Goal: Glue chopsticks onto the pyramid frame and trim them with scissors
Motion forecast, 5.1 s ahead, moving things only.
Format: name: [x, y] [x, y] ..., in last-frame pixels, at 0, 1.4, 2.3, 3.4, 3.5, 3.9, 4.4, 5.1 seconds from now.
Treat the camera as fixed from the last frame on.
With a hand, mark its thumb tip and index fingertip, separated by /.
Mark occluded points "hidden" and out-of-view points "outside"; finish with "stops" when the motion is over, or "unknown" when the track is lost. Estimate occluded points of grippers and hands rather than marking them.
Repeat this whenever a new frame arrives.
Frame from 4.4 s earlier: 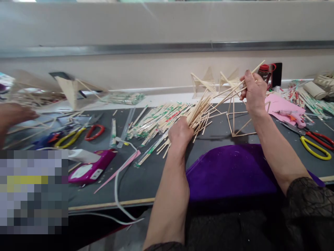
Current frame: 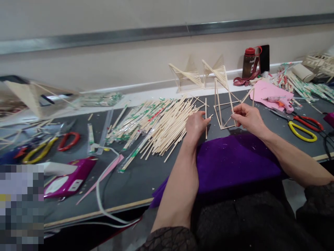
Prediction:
single wooden chopstick: [232, 108] [223, 99] [224, 98] [218, 93] [218, 93] [219, 96] [220, 100] [220, 101]
left hand: [208, 120]/[205, 114] [215, 77]/[216, 76] [215, 78]/[214, 79] [218, 84]/[218, 86] [218, 85]/[218, 87] [219, 89]/[219, 89] [220, 92]/[220, 92] [220, 92]/[220, 92]
right hand: [232, 115]/[233, 114] [228, 117]/[229, 118] stops

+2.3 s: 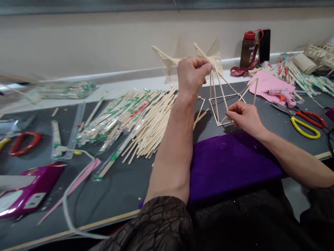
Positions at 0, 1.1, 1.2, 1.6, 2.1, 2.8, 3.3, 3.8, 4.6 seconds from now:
single wooden chopstick: [222, 91] [216, 84] [215, 85] [216, 88] [217, 93] [217, 94] [217, 94] [217, 96] [219, 97]
left hand: [211, 65]/[210, 67] [215, 74]/[215, 75] [215, 75]/[215, 76] [216, 79]/[216, 80] [217, 83]/[217, 83] [218, 84]/[217, 84] [218, 84]/[218, 84] [218, 85]/[218, 88] [217, 86]/[218, 92]
right hand: [226, 113]/[228, 115] [232, 110]/[230, 114] [231, 110]/[229, 114] [231, 111]/[229, 116] [231, 112]/[229, 117] [232, 112]/[229, 117] [230, 113]/[229, 118] [229, 114]/[228, 120] [232, 108]/[229, 114]

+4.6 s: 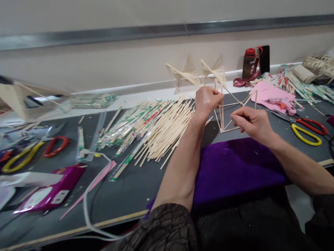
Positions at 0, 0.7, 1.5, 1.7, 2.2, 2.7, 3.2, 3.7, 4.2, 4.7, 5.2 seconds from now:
single wooden chopstick: [222, 106] [223, 102] [222, 102] [222, 102] [222, 101] [220, 100] [221, 101] [221, 103] [221, 100] [240, 61] [251, 94]
left hand: [220, 96]/[222, 101] [221, 98]/[224, 100] [217, 126]/[217, 119] [220, 129]/[221, 121] [222, 130]/[223, 123] [223, 129]/[224, 124] [223, 130]/[224, 124] [223, 131]/[224, 125] [223, 129]/[223, 124] [223, 125]/[223, 121] [219, 114]/[222, 113]

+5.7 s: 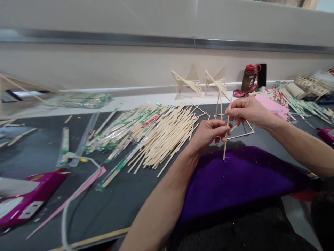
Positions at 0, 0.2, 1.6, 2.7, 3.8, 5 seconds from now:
single wooden chopstick: [228, 128] [228, 130] [229, 116] [227, 116] stops
left hand: [231, 128]/[230, 133] [231, 129]/[232, 131] [219, 90]/[220, 89] stops
right hand: [222, 114]/[229, 117] [224, 109]/[230, 111] [219, 102]/[226, 96] [218, 104]/[222, 104] [219, 105]/[223, 103] [221, 104]/[224, 104]

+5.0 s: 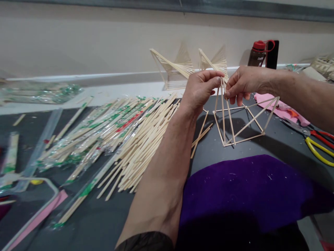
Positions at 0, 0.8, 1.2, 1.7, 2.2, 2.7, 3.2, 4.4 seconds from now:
single wooden chopstick: [230, 114] [229, 114] [228, 112] [228, 112] [226, 110] [226, 113] [226, 112] [285, 118]
right hand: [225, 98]/[228, 99] [225, 98]/[228, 98] [224, 96]/[227, 99] [225, 97]/[227, 99] [226, 96]/[226, 99] [224, 98]/[226, 100] [224, 98]/[226, 99] [296, 77]/[306, 92]

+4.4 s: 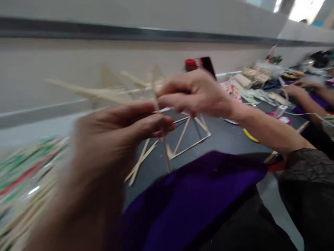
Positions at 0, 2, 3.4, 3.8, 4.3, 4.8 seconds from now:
single wooden chopstick: [162, 129] [169, 150] [165, 145] stops

